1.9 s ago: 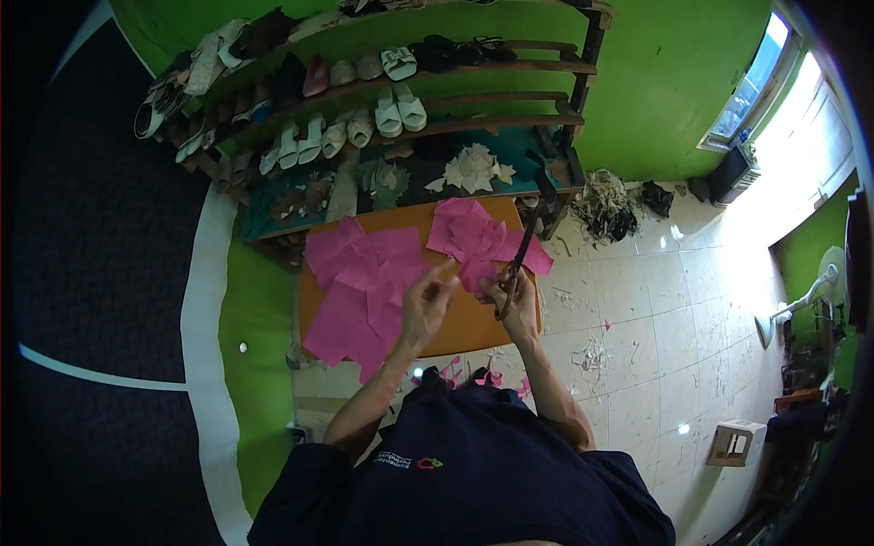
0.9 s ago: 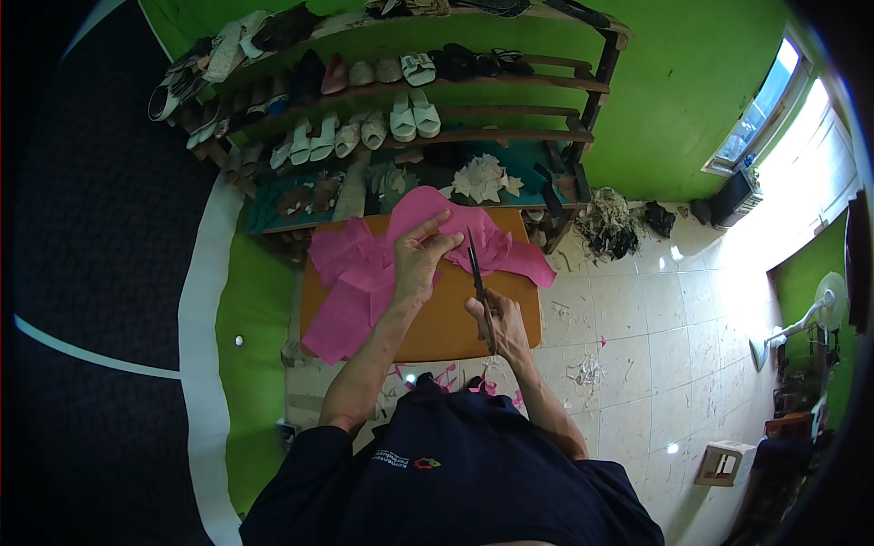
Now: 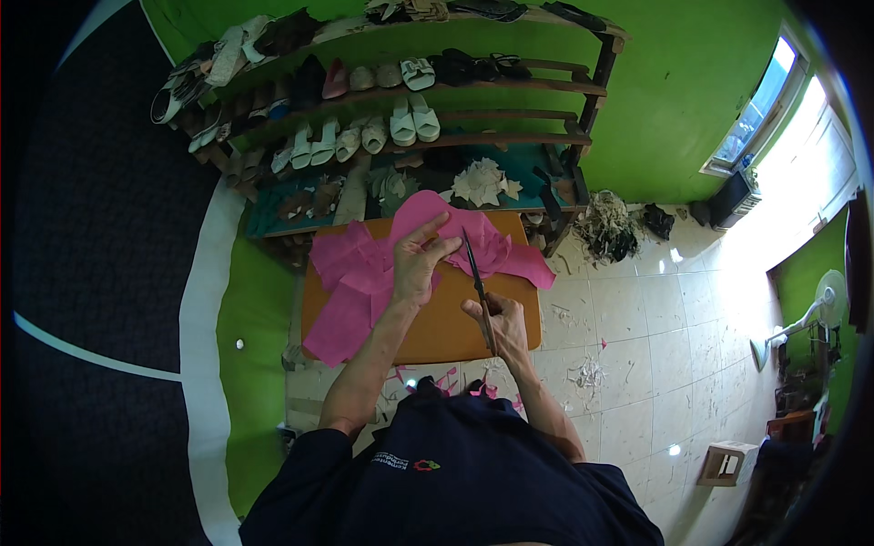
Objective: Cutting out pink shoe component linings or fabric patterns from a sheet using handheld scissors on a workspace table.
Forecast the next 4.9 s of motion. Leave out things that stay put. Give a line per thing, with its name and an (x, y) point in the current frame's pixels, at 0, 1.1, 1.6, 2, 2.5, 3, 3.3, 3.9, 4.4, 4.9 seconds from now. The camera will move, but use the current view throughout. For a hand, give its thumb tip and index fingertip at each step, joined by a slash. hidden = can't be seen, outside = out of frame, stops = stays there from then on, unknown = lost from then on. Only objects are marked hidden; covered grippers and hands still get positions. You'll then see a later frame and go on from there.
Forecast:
curved pink fabric piece: (422, 213) (430, 227) (430, 230) (431, 229) (436, 235) (431, 233) (433, 235) (432, 234) (435, 231) (438, 230)
left hand: (455, 243)/(448, 217) (460, 253)/(453, 228) (465, 262)/(458, 236) (461, 257)/(455, 233) (465, 265)/(462, 242) (459, 263)/(456, 239) (461, 262)/(455, 239) (458, 262)/(453, 236) (453, 261)/(451, 234) (449, 253)/(444, 228)

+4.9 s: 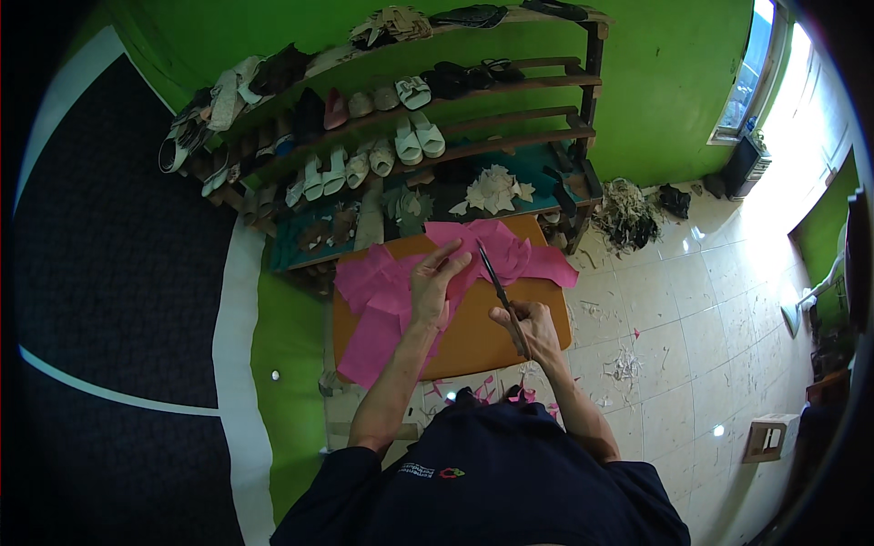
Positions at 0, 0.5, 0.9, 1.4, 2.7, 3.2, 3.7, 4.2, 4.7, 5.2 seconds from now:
curved pink fabric piece: (455, 244) (463, 247) (467, 249) (466, 246) (470, 257) (475, 266) (476, 270) (481, 284) (454, 298) (448, 286)
left hand: (469, 266)/(461, 241) (478, 266)/(466, 242) (480, 270)/(467, 243) (475, 266)/(463, 234) (483, 270)/(472, 236) (485, 279)/(473, 243) (484, 286)/(475, 247) (489, 296)/(483, 259) (443, 280)/(436, 276) (440, 274)/(438, 261)
right hand: (491, 309)/(513, 332) (490, 300)/(506, 320) (491, 298)/(504, 315) (490, 301)/(512, 319) (494, 304)/(518, 325) (495, 304)/(514, 327) (496, 309)/(518, 332) (499, 314)/(522, 332) (502, 318)/(525, 340) (496, 323)/(519, 341)

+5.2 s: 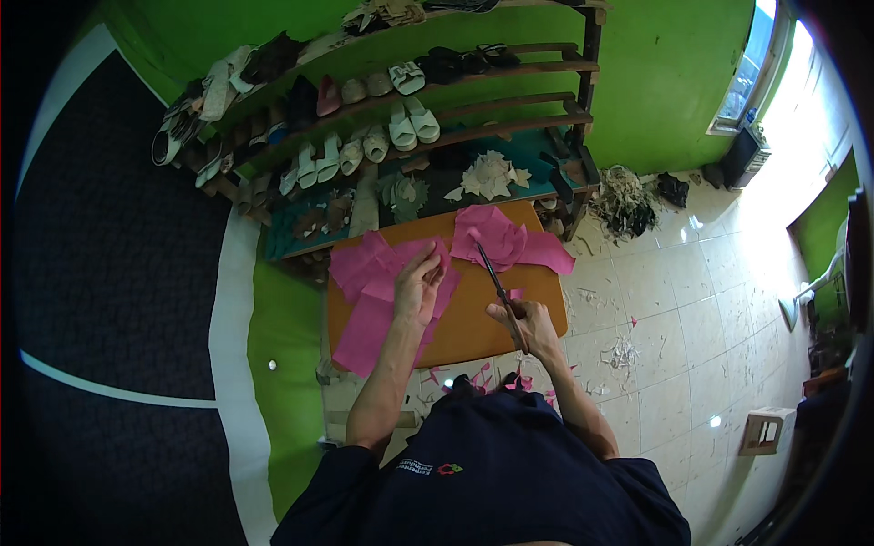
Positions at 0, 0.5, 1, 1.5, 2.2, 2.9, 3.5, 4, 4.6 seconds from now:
curved pink fabric piece: (441, 273) (447, 212) (447, 220) (449, 215) (457, 221) (457, 227) (465, 249) (468, 254) (472, 259)
left hand: (433, 261)/(431, 248) (471, 245)/(458, 222) (469, 246)/(457, 221) (468, 242)/(456, 216) (469, 250)/(457, 217) (466, 254)/(462, 217) (470, 268)/(475, 228) (472, 257)/(473, 224) (469, 264)/(476, 233)
right hand: (490, 310)/(514, 329) (480, 297)/(497, 312) (484, 291)/(503, 312) (482, 296)/(506, 319) (486, 294)/(509, 310) (489, 299)/(520, 319) (492, 300)/(507, 319) stops

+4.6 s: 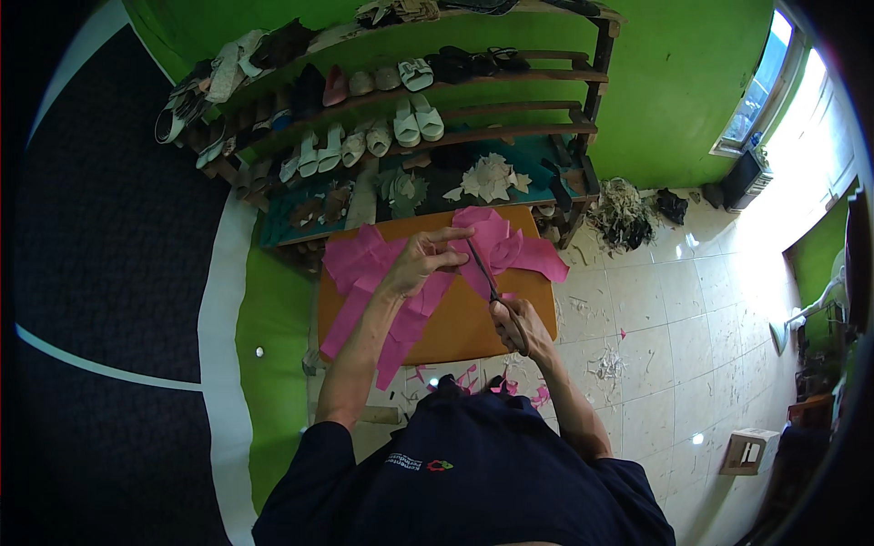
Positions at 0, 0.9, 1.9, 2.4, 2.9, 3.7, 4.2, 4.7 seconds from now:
curved pink fabric piece: (467, 259) (472, 256) (476, 260) (478, 259) (488, 259) (489, 253) (487, 252) (494, 267)
left hand: (463, 264)/(473, 234) (467, 256)/(465, 228) (467, 264)/(474, 230) (461, 262)/(469, 229) (471, 265)/(478, 223) (469, 254)/(462, 216) (467, 254)/(456, 220) (471, 259)/(461, 231)

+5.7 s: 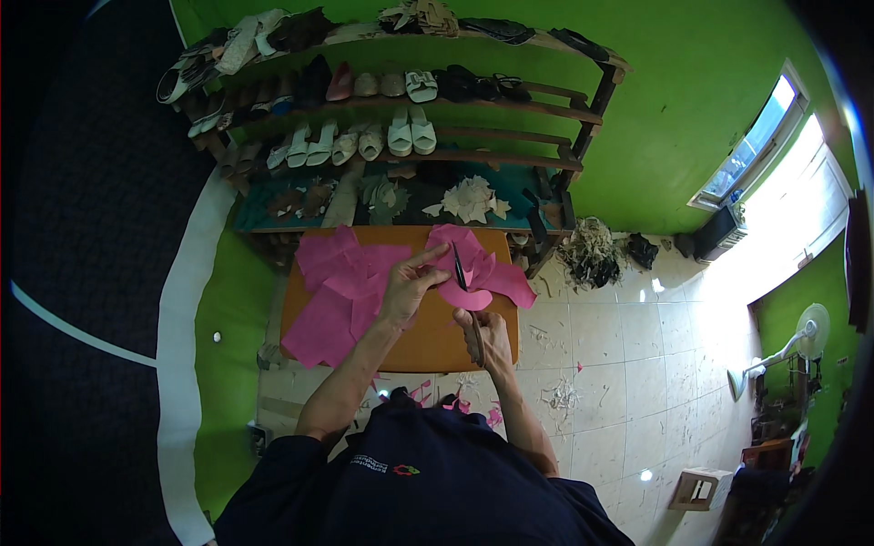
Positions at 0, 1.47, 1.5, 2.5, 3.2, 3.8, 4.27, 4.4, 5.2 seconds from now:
large dark scissors: (470, 306) (470, 320) (470, 323) (513, 386) (490, 363) (477, 356) (473, 339) (469, 328) (483, 311)
curved pink fabric piece: (459, 293) (436, 318) (437, 321) (464, 269) (464, 269) (464, 269) (464, 269) (464, 269) hidden
curved pink fabric piece: hidden hidden hidden (367, 320) (370, 318) (377, 323) (408, 328) (426, 334) (424, 262)
left hand: (448, 274)/(446, 245) (439, 298)/(451, 276) (439, 302)/(451, 279) (480, 350)/(474, 327) (371, 329)/(347, 313) (372, 334)/(352, 313) (388, 321)/(401, 313) (413, 323)/(435, 315) (440, 277)/(435, 256)
right hand: (456, 310)/(470, 335) (461, 327)/(470, 346) (461, 331)/(471, 352) (506, 382)/(504, 407) (482, 362)/(485, 389) (470, 357)/(475, 380) (458, 348)/(469, 362) (449, 342)/(462, 346) (465, 321)/(469, 325)

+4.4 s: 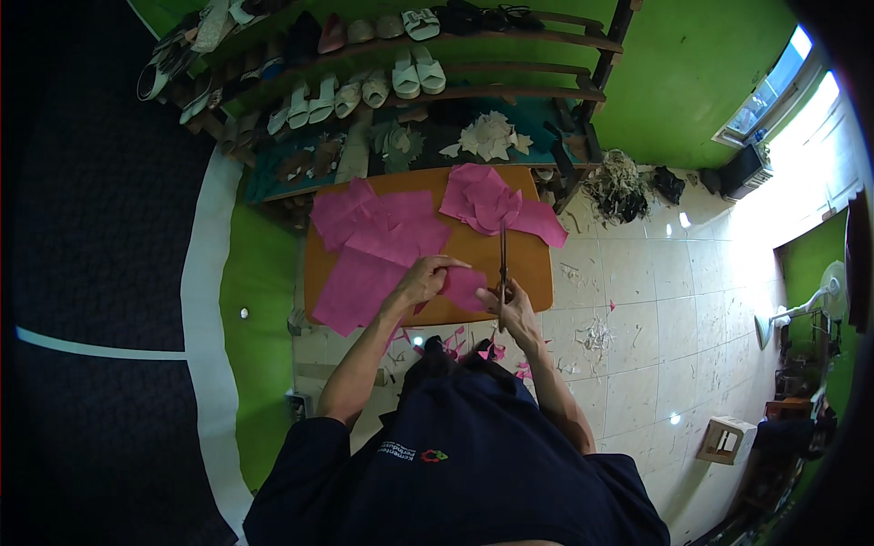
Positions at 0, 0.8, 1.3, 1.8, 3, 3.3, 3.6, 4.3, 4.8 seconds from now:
large dark scissors: (503, 276) (517, 258) (493, 265) (494, 257) stops
curved pink fabric piece: (457, 285) (449, 209) (448, 179) (454, 182) (448, 191) (444, 189) (445, 194) (438, 193) (446, 197)
left hand: (443, 274)/(465, 263) (468, 224)/(460, 202) (475, 212)/(463, 178) (478, 218)/(467, 182) (482, 226)/(473, 193) (479, 220)/(468, 187) (478, 220)/(467, 191) (475, 216)/(464, 188) (477, 224)/(470, 196)
right hand: (482, 293)/(497, 295) (498, 270)/(503, 273) (477, 281)/(493, 293) (478, 272)/(495, 290) (481, 267)/(499, 289) (480, 269)/(502, 295) (479, 266)/(493, 287) (478, 268)/(496, 292) (481, 262)/(500, 290)

